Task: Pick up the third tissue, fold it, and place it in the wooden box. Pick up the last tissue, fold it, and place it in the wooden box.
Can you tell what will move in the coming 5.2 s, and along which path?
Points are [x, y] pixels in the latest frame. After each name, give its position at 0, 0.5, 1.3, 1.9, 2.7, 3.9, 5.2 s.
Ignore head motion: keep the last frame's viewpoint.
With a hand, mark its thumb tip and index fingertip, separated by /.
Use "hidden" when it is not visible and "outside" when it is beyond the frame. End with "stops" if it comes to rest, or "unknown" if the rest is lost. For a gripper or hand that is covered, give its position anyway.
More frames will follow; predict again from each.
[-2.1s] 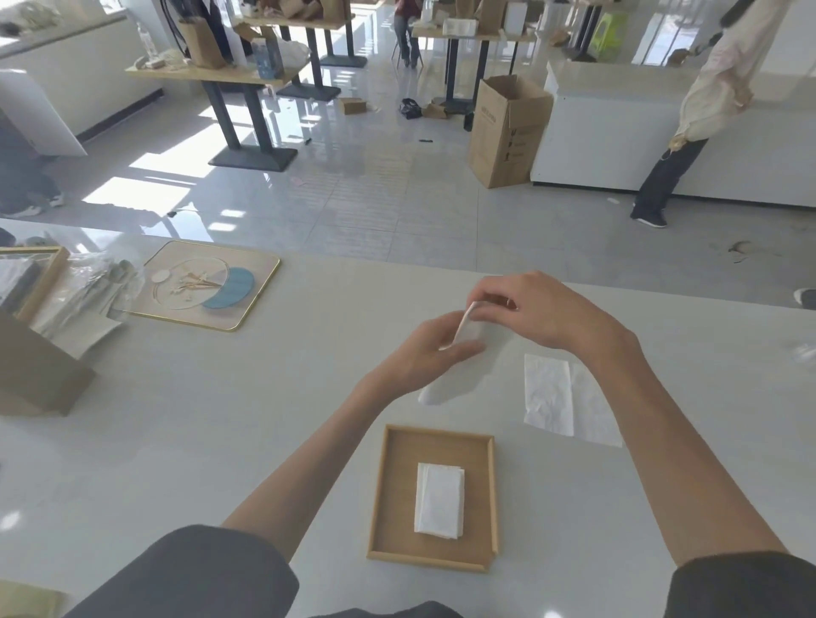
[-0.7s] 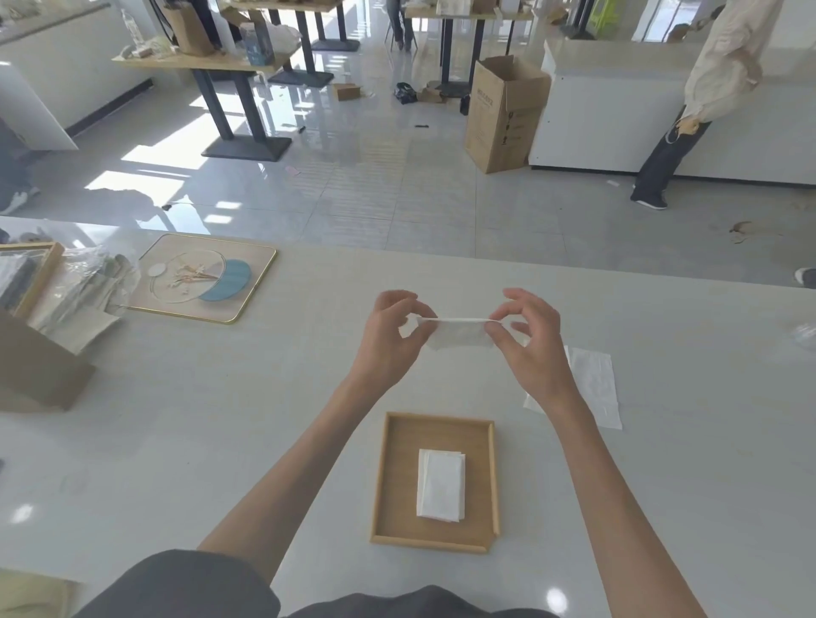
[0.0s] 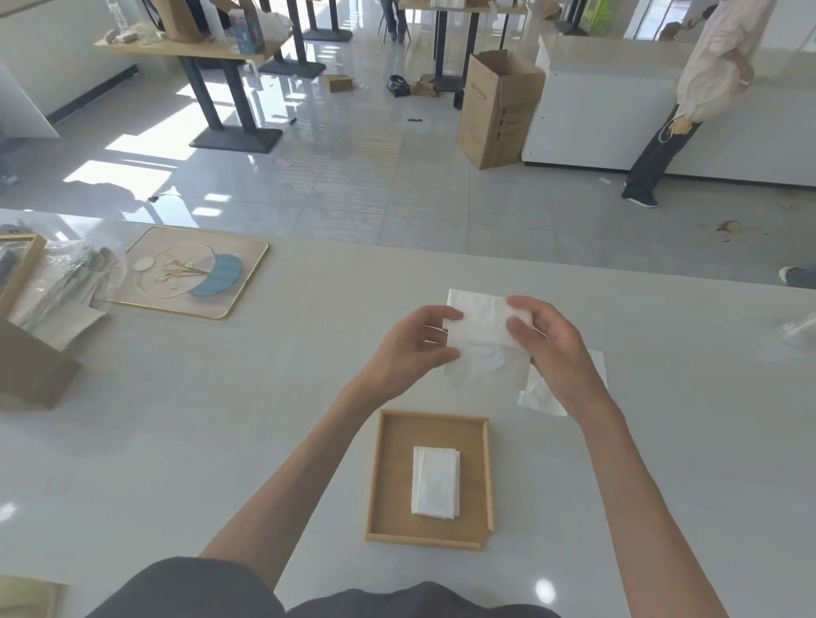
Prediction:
white paper tissue: [486, 338] [483, 332] [479, 336] [464, 338] [457, 359] [438, 467] hidden
white paper tissue: [551, 390] [551, 390] [551, 390] [551, 390] [551, 390] [551, 390] [753, 201]
left hand: [455, 352]/[460, 321] [439, 342]/[454, 314] [435, 340]/[450, 320] [440, 325]/[439, 324] [438, 406]/[466, 386] [425, 496]/[426, 453] [567, 349]/[552, 333]
right hand: [506, 323]/[505, 302] [494, 346]/[494, 310] [498, 351]/[493, 315] [494, 321]/[490, 324] [475, 360]/[467, 356] [445, 495]/[444, 463] [574, 409]/[576, 409]

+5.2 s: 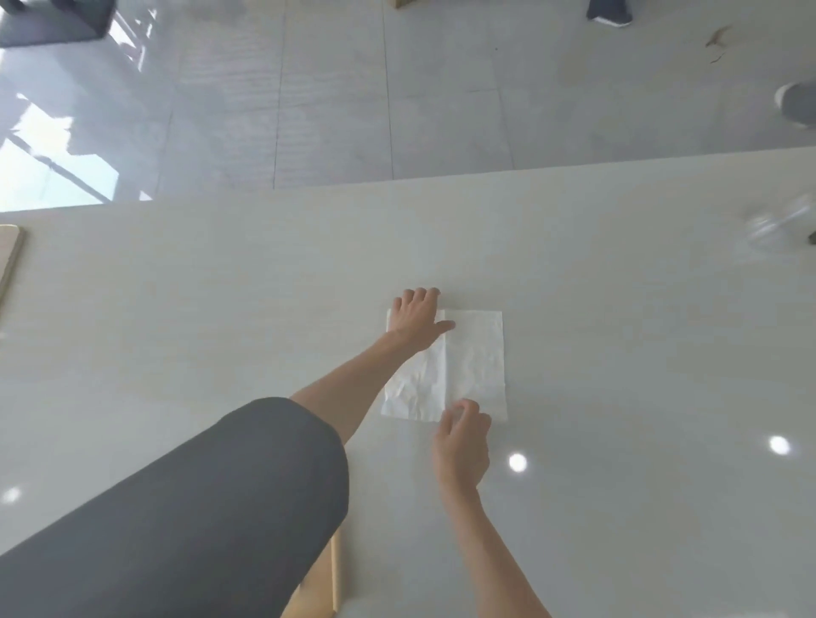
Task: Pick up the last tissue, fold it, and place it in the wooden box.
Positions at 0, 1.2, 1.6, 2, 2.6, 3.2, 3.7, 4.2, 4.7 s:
white paper tissue: [446, 364] outside outside outside outside outside outside outside outside
left hand: [450, 321]/[433, 295] outside outside outside outside/[61, 506] outside outside outside outside
right hand: [452, 412]/[458, 408] [137, 583]/[96, 551] outside [233, 598]/[222, 587] [49, 605]/[55, 596] outside outside outside/[42, 565] outside

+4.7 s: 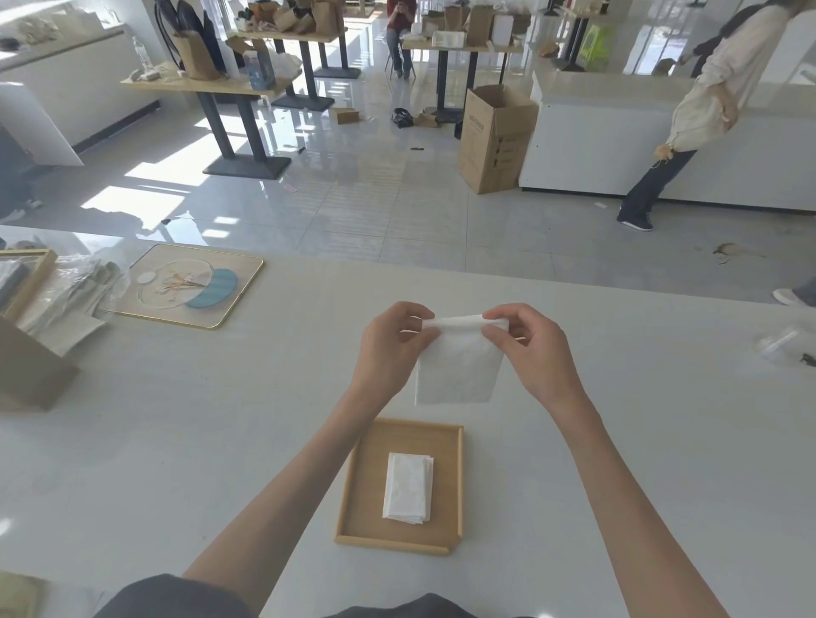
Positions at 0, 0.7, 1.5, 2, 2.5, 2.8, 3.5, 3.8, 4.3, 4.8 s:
white paper tissue: [459, 358] [473, 340] [457, 325] [449, 326] [461, 296] [473, 276] [463, 297] [433, 311] [398, 337] [384, 334]
left hand: [432, 329]/[433, 318] [443, 339]/[431, 294] [428, 321]/[436, 304] [420, 317]/[419, 315] [436, 305]/[432, 292] [443, 283]/[438, 274] [445, 320]/[444, 315] [433, 322]/[434, 329] [399, 314]/[404, 338] [387, 326]/[392, 349]
right hand: [488, 327]/[486, 320] [500, 297]/[496, 291] [476, 331]/[480, 310] [478, 309]/[476, 306] [487, 301]/[486, 292] [516, 277]/[507, 268] [476, 291]/[461, 292] [464, 291]/[444, 305] [444, 307]/[440, 343] [435, 326]/[430, 346]

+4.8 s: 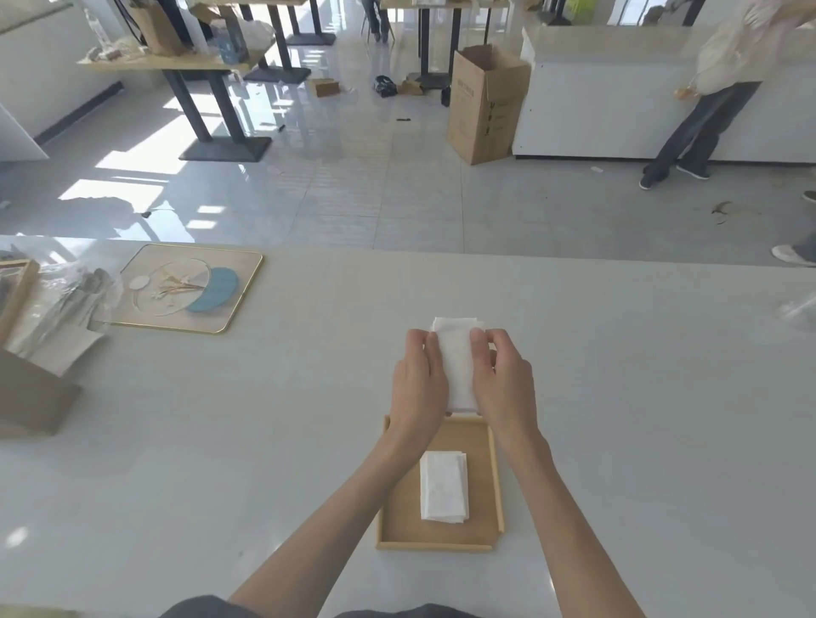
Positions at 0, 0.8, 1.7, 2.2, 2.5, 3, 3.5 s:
white paper tissue: [456, 363] [437, 423] [446, 440] [442, 438] [443, 437] stops
shallow wooden box: [440, 484] [440, 484] [440, 484] [440, 484] [440, 484] [442, 474] [440, 452]
left hand: [430, 335]/[435, 358] [429, 431]/[423, 405] [429, 506]/[432, 457] [426, 483]/[418, 457] [426, 470]/[416, 464] [395, 492]/[377, 485] [380, 481]/[380, 479]
right hand: [480, 330]/[473, 351] [458, 432]/[457, 414] [459, 503]/[454, 476] [460, 483]/[461, 468] [465, 479]/[469, 463] [498, 500]/[507, 494] [499, 481]/[503, 476]

